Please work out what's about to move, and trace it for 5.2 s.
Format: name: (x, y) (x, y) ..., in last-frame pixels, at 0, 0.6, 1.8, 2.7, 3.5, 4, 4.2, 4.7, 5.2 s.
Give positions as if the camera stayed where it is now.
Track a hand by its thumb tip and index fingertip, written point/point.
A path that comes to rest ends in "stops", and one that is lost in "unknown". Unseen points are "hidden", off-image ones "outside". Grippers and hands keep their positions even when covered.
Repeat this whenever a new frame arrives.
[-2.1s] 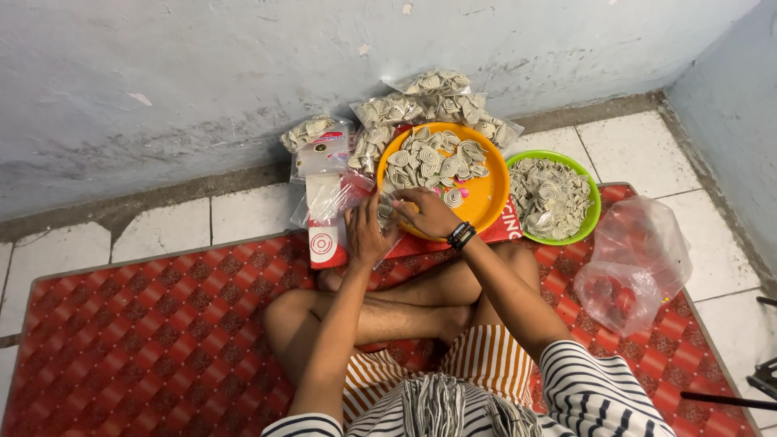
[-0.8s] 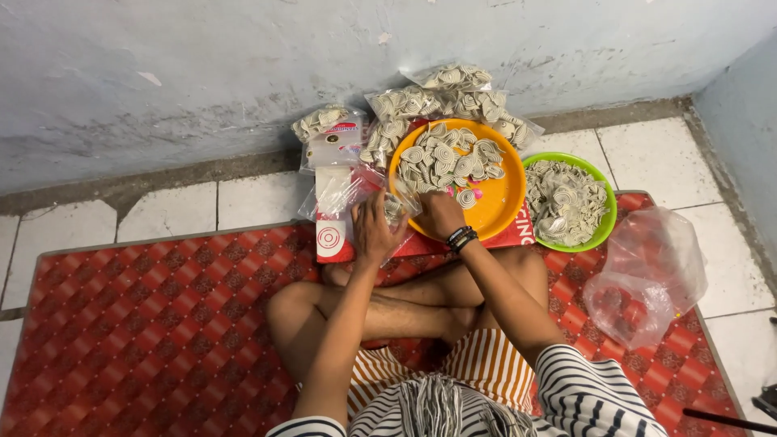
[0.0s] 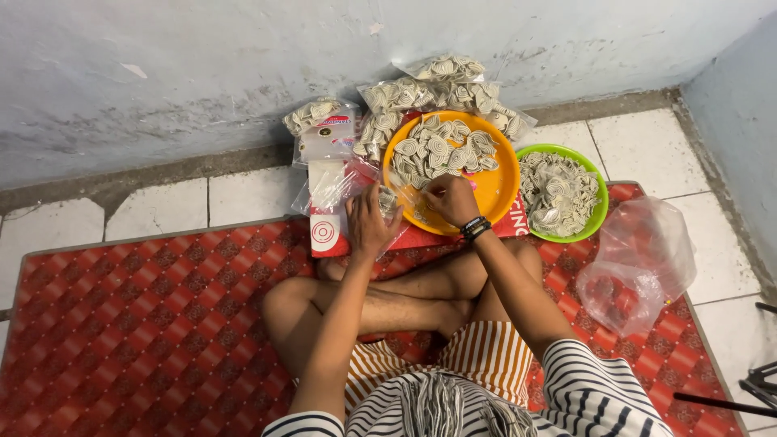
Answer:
right hand: (428, 197)/(429, 192) (419, 205)/(416, 201) (415, 206)/(412, 202) (422, 173)/(420, 164) (399, 191)/(395, 177) (390, 206)/(390, 200) (388, 212)/(392, 203) (425, 185)/(427, 175) (455, 200)/(455, 180)

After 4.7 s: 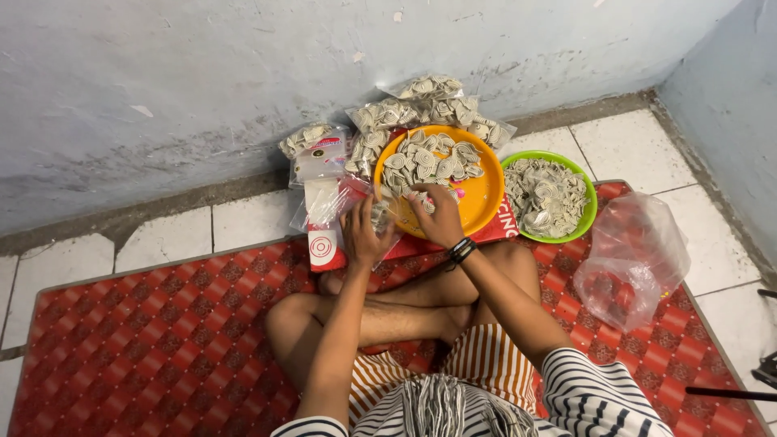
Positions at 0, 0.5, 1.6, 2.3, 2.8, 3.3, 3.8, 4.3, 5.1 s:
spiral cracker: (446, 200) (445, 201) (382, 209) hidden hidden hidden hidden hidden hidden
right hand: (411, 196)/(413, 188) (444, 212)/(444, 192) (397, 217)/(390, 203) (388, 219)/(382, 205) (424, 198)/(430, 175) (424, 200)/(424, 190) (423, 203)/(422, 186) (438, 188)/(430, 181) (392, 205)/(394, 195)

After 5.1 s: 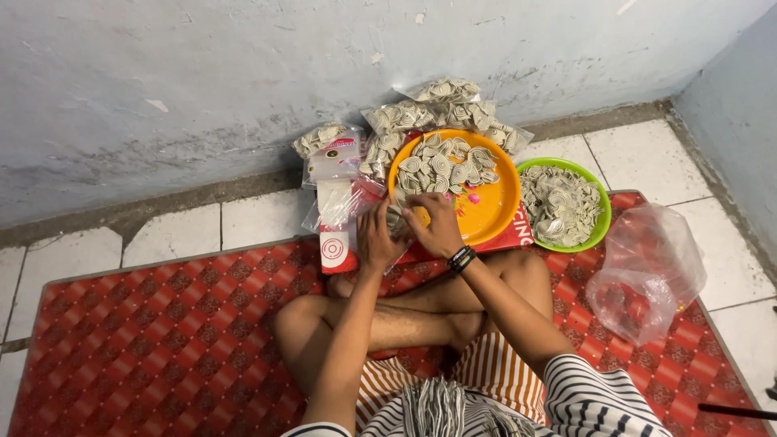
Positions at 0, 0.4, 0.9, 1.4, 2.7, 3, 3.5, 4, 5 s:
right hand: (405, 211)/(407, 201) (401, 222)/(403, 205) (430, 206)/(432, 181) (443, 201)/(444, 189) (436, 191)/(439, 177) (460, 186)/(467, 172) (442, 199)/(438, 185) (471, 186)/(468, 177) (435, 190)/(435, 179)

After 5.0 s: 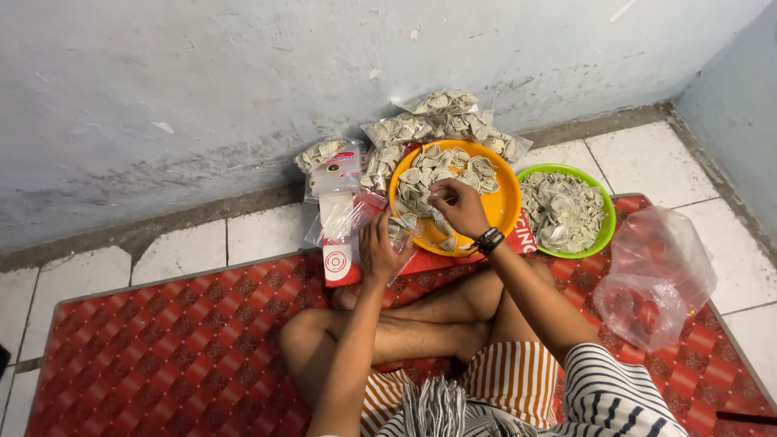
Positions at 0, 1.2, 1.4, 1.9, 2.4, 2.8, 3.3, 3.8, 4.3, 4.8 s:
clear plastic bag of spiral crackers: (402, 228) (405, 222) (400, 221) (412, 240) (415, 240) (419, 235) (412, 233) (412, 239) (410, 245) (407, 246)
left hand: (412, 235)/(389, 210) (415, 227)/(401, 195) (414, 232)/(394, 197) (424, 244)/(415, 216) (428, 241)/(427, 218) (432, 231)/(424, 220) (426, 224)/(414, 211) (421, 225)/(411, 212) (417, 219)/(408, 211) (416, 219)/(410, 218)
right hand: (432, 201)/(432, 190) (405, 218)/(406, 222) (405, 216)/(403, 219) (416, 225)/(410, 216) (420, 231)/(421, 233) (420, 229)/(420, 222) (428, 218)/(425, 207) (428, 222)/(425, 207) (421, 222)/(415, 221) (428, 228)/(424, 221)

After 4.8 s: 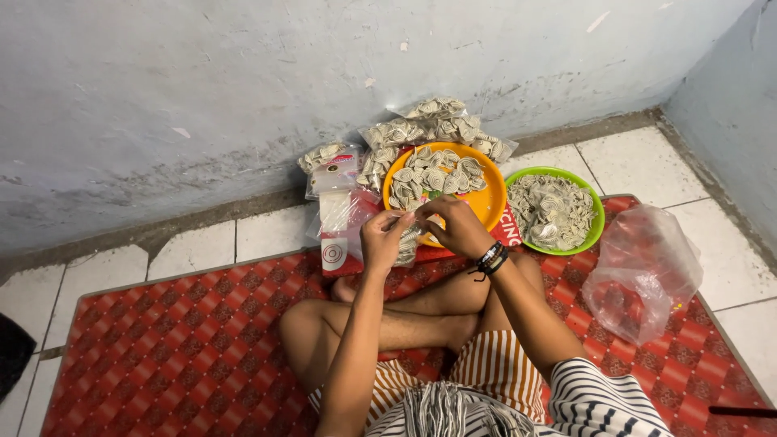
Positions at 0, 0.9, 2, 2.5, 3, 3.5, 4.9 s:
clear plastic bag of spiral crackers: (407, 240) (406, 244) (404, 256) (403, 264) (403, 262) (399, 265) (414, 220)
left hand: (414, 215)/(409, 214) (406, 209)/(403, 204) (412, 229)/(413, 232) (406, 229)/(407, 233) (406, 232)/(408, 238) (404, 235)/(403, 241) (387, 231)/(381, 231)
right hand: (426, 224)/(423, 217) (427, 221)/(425, 210) (418, 237)/(423, 228) (412, 238)/(423, 229) (410, 243)/(419, 231) (422, 267)/(422, 252) (432, 233)/(433, 227)

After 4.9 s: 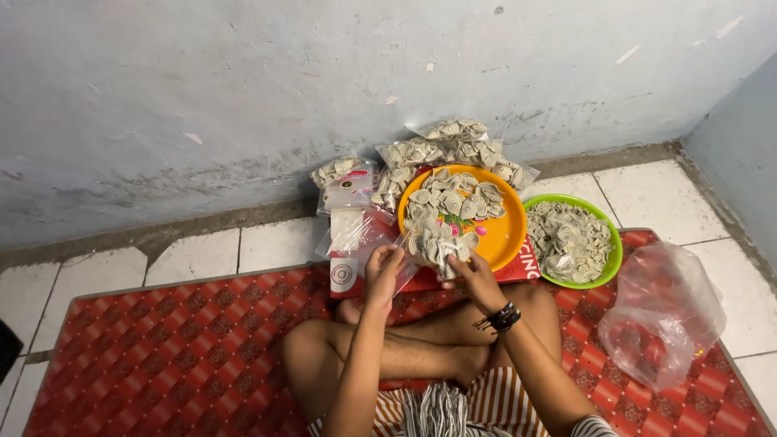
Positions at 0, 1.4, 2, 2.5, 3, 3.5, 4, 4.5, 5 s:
clear plastic bag of spiral crackers: (437, 243) (463, 125) stops
empty clear plastic bag: hidden (387, 253) (399, 274) (448, 285) (452, 296) (458, 301) (452, 304) (441, 303) (427, 299)
left hand: (403, 247)/(397, 246) (384, 261)/(353, 240) (384, 261)/(375, 259) (471, 309)/(464, 303) (486, 323)/(449, 252) (489, 325)/(462, 253) (483, 322)/(475, 263) (473, 319)/(472, 262) (473, 311)/(486, 266)
right hand: (449, 253)/(450, 246) (454, 218)/(472, 197) (490, 275)/(496, 250) (475, 257)/(447, 242) (461, 278)/(443, 262) (466, 285)/(449, 264) (470, 292)/(461, 263) (468, 301)/(470, 293) (468, 306)/(449, 298)

